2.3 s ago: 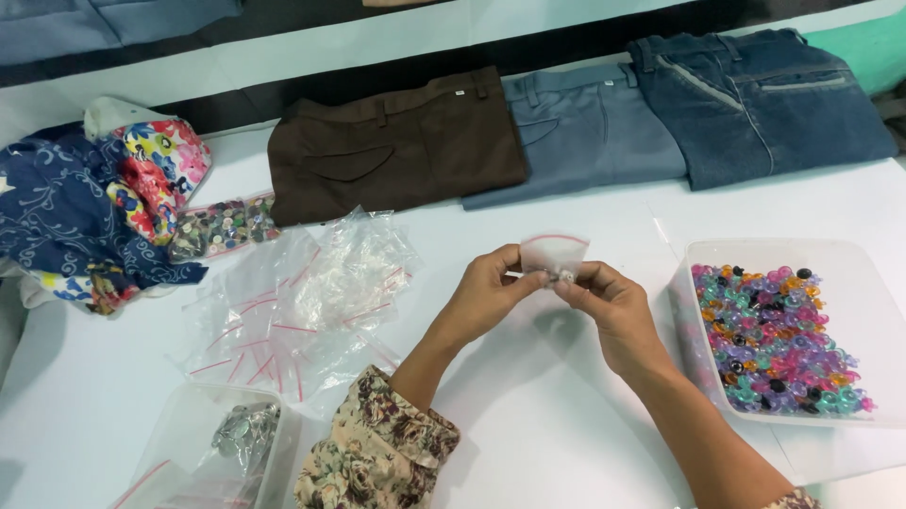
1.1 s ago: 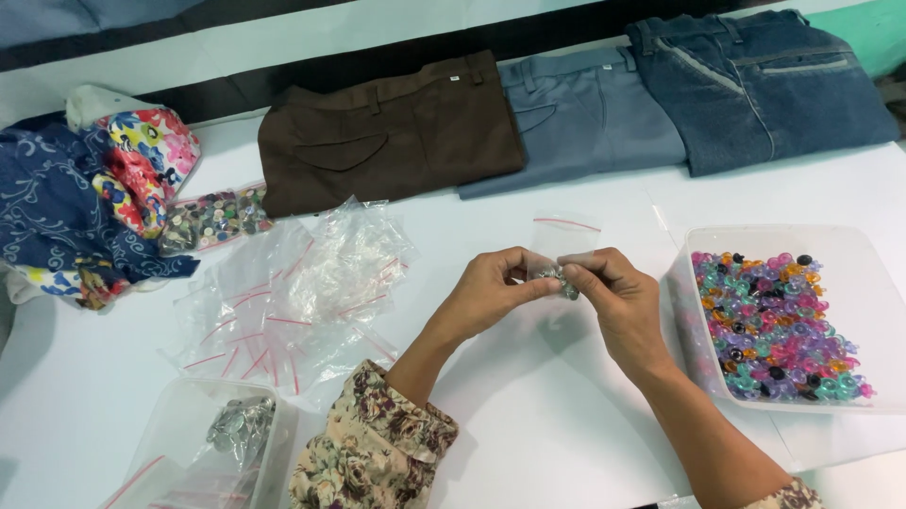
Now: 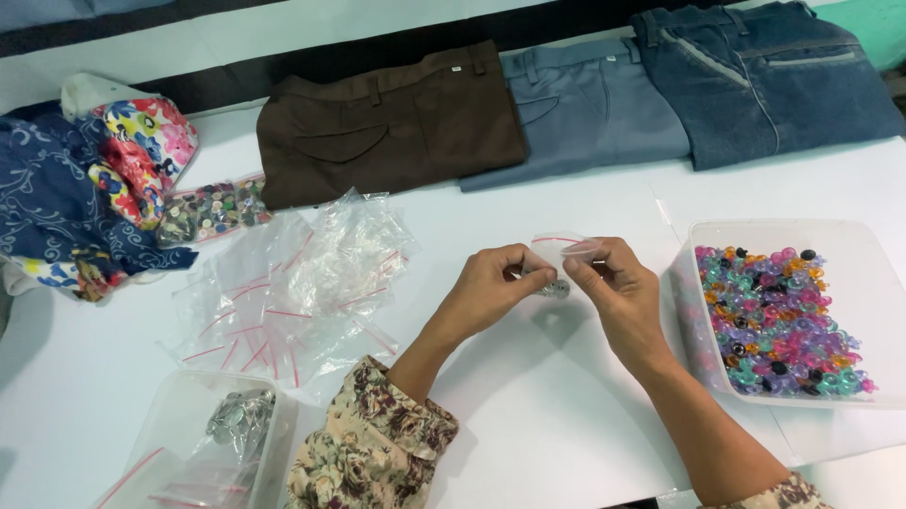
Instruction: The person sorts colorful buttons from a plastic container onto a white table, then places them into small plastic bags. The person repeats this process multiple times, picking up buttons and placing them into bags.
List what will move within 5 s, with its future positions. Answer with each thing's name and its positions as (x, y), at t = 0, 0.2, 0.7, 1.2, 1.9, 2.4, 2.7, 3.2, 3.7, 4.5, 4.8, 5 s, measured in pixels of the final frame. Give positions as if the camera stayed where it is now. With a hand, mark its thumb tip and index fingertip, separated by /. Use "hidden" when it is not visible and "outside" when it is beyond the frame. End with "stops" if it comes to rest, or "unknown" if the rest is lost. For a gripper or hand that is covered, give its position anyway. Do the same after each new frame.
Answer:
small zip bag of metal buttons: (561, 264) (561, 266) (541, 280) (485, 315) (332, 372) (74, 506) outside outside hidden hidden hidden hidden
left hand: (558, 278)/(550, 279) (562, 280)/(554, 260) (546, 270)/(544, 273) (472, 314)/(475, 275) (144, 479)/(147, 479) outside outside outside outside/(215, 437) (706, 379)/(729, 384) (718, 309)/(734, 314) (701, 293)/(739, 289)
right hand: (567, 262)/(567, 259) (569, 264)/(568, 263) (556, 272)/(554, 272) (514, 304)/(516, 300) (357, 358)/(341, 345) (91, 493)/(75, 488) outside outside outside/(349, 504) (815, 402)/(800, 348) (808, 333)/(788, 310) (815, 306)/(817, 273)

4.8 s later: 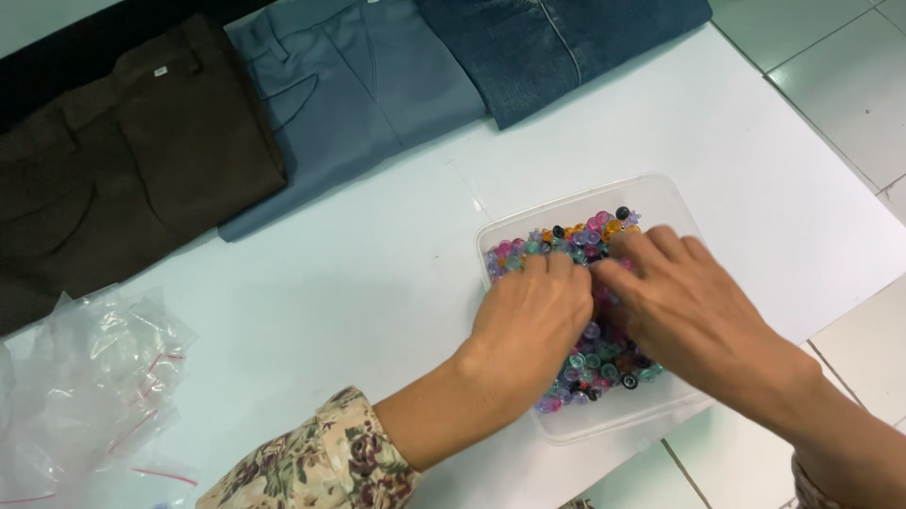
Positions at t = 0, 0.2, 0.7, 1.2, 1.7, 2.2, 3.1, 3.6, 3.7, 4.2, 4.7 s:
silver metal button: hidden hidden hidden hidden hidden hidden (414, 333) (393, 327) stops
left hand: (545, 299)/(561, 301) (520, 291)/(554, 280) (558, 294)/(574, 287) (511, 304)/(550, 283) (576, 292)/(585, 303) (593, 301)/(589, 300) (369, 339)/(383, 330) (351, 316)/(360, 303) (352, 307)/(373, 295) (539, 301)/(557, 302) (553, 288)/(557, 307)
right hand: (637, 300)/(612, 284) (632, 277)/(624, 243) (639, 301)/(625, 292) (663, 326)/(632, 306) (620, 319)/(639, 335) (609, 310)/(618, 317) (421, 332)/(424, 329) (403, 325)/(393, 316) (428, 323)/(412, 309) (615, 302)/(582, 291) (626, 291)/(610, 297)

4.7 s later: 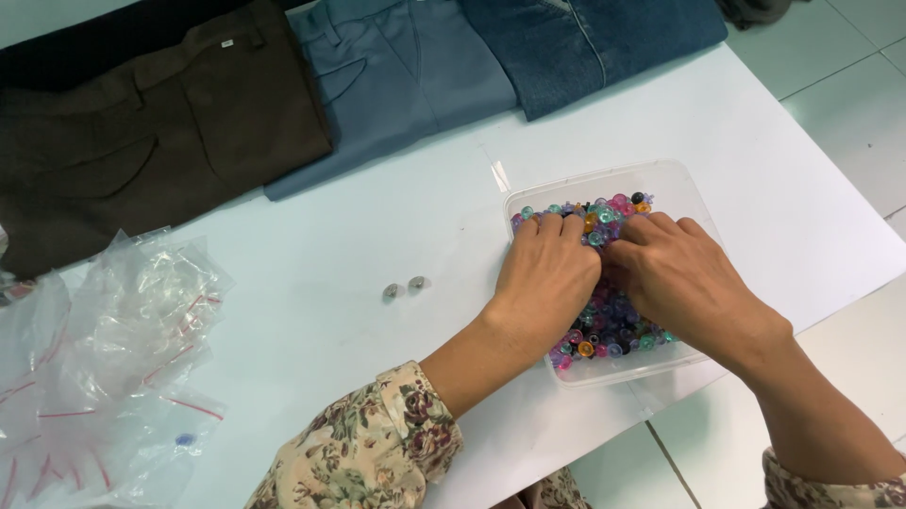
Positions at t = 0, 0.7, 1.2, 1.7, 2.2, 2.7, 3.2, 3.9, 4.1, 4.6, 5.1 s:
silver metal button: hidden hidden hidden (467, 319) (412, 313) (414, 321) stops
silver metal button: hidden hidden (635, 269) (495, 305) (420, 309) (407, 310) (394, 312) stops
left hand: (566, 262)/(568, 281) (594, 265)/(592, 282) (596, 270)/(601, 270) (461, 320)/(454, 319) (399, 313)/(396, 314) (519, 324)/(531, 305) (555, 280)/(580, 275) (551, 282)/(574, 277) (552, 281)/(575, 276) (606, 282)/(589, 292) (614, 265)/(598, 278)
right hand: (633, 267)/(618, 273) (651, 275)/(652, 260) (652, 284)/(626, 239) (500, 318)/(475, 296) (433, 322)/(433, 321) (626, 306)/(596, 280) (641, 291)/(586, 259) (614, 307)/(619, 300) (629, 296)/(633, 311) (649, 287)/(630, 265) (626, 277)/(599, 237)

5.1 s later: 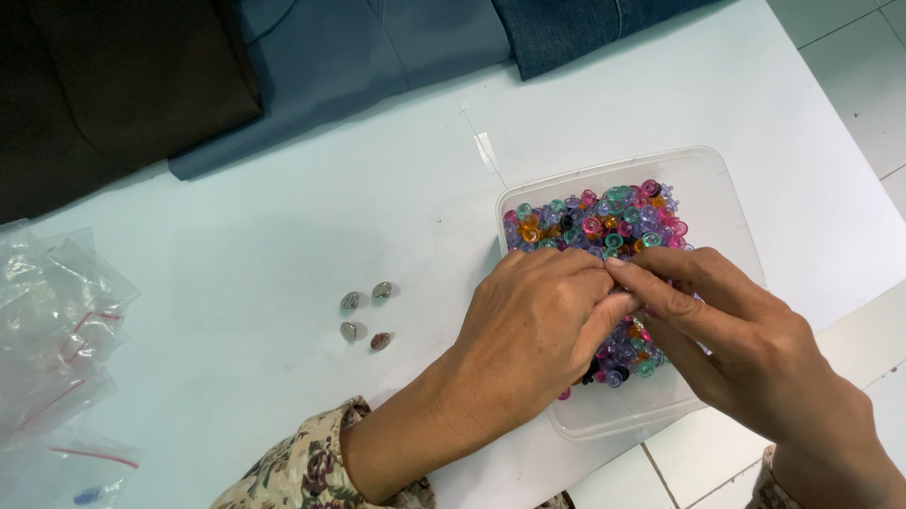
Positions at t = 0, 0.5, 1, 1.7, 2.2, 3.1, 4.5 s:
silver metal button: hidden (622, 293) (617, 299) (531, 325) (457, 312) (369, 296) (369, 296)
silver metal button: hidden hidden hidden (623, 339) (436, 324) (402, 309) (402, 309)
left hand: (628, 298)/(603, 306) (608, 301)/(610, 299) (607, 305)/(621, 296) (511, 330)/(535, 319) (337, 312)/(362, 320) (572, 356)/(585, 343) (600, 278)/(617, 233)
right hand: (640, 311)/(615, 266) (666, 318)/(632, 270) (674, 313)/(668, 327) (639, 347)/(600, 330) (431, 332)/(425, 328) (638, 324)/(614, 305) (612, 300)/(612, 297)

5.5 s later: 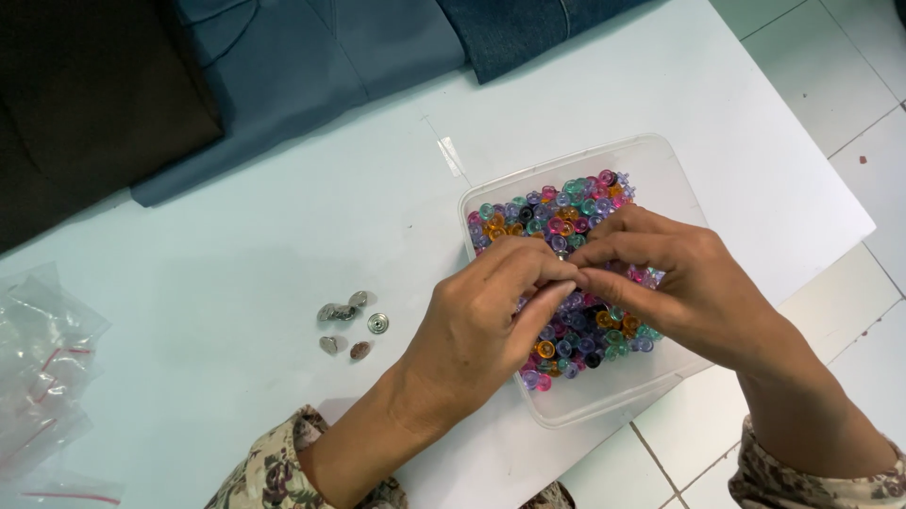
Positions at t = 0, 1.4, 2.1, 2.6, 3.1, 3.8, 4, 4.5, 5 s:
silver metal button: (563, 259) (555, 275) (422, 345) (352, 382) (339, 386) stops
silver metal button: hidden hidden (463, 428) (364, 383) (353, 385) stops
left hand: (572, 288)/(571, 276) (550, 280)/(557, 274) (332, 393)/(343, 389) (332, 382)/(329, 394) (305, 364)/(316, 364) (299, 374)/(308, 374) (307, 386)/(325, 362) (584, 351)/(610, 326) (548, 299)/(578, 273)
right hand: (582, 282)/(566, 271) (565, 303)/(570, 324) (472, 453)/(462, 430) (371, 394)/(359, 377) (388, 388)/(372, 372) (386, 394)/(371, 381) outside/(355, 498) (671, 303)/(641, 247) (592, 275)/(596, 272)

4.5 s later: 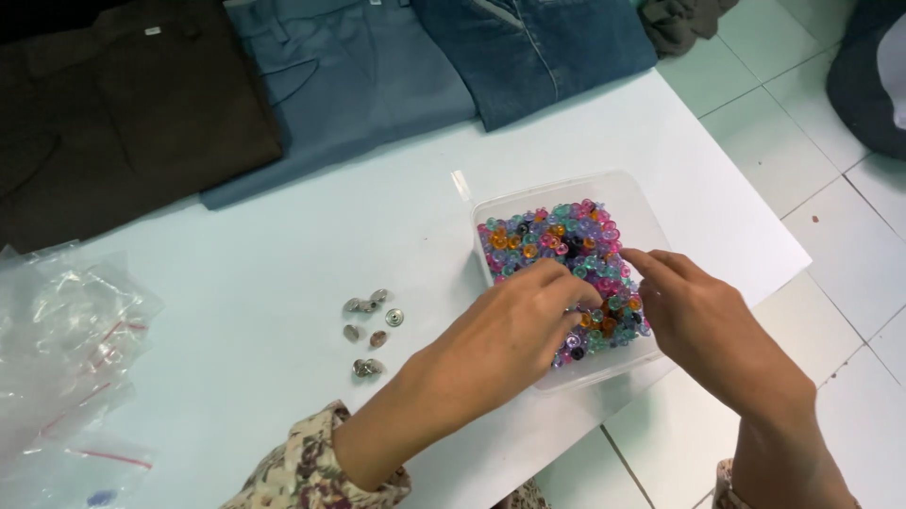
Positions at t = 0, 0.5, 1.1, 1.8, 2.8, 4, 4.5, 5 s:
silver metal button: hidden hidden (556, 276) (554, 269) (550, 274) (357, 284) (359, 280) (350, 280)
silver metal button: hidden hidden hidden hidden (601, 322) (370, 287) (373, 297) (373, 297)
left hand: (575, 320)/(596, 300) (546, 279)/(569, 260) (547, 271)/(564, 244) (545, 271)/(563, 239) (540, 274)/(564, 253) (345, 281)/(360, 268) (347, 284)/(360, 270) (336, 281)/(349, 262)
right hand: (646, 295)/(620, 249) (581, 283)/(584, 281) (568, 281)/(570, 281) (600, 293)/(547, 255) (602, 333)/(600, 321) (384, 282)/(378, 273) (403, 286)/(379, 270) (406, 296)/(380, 270)

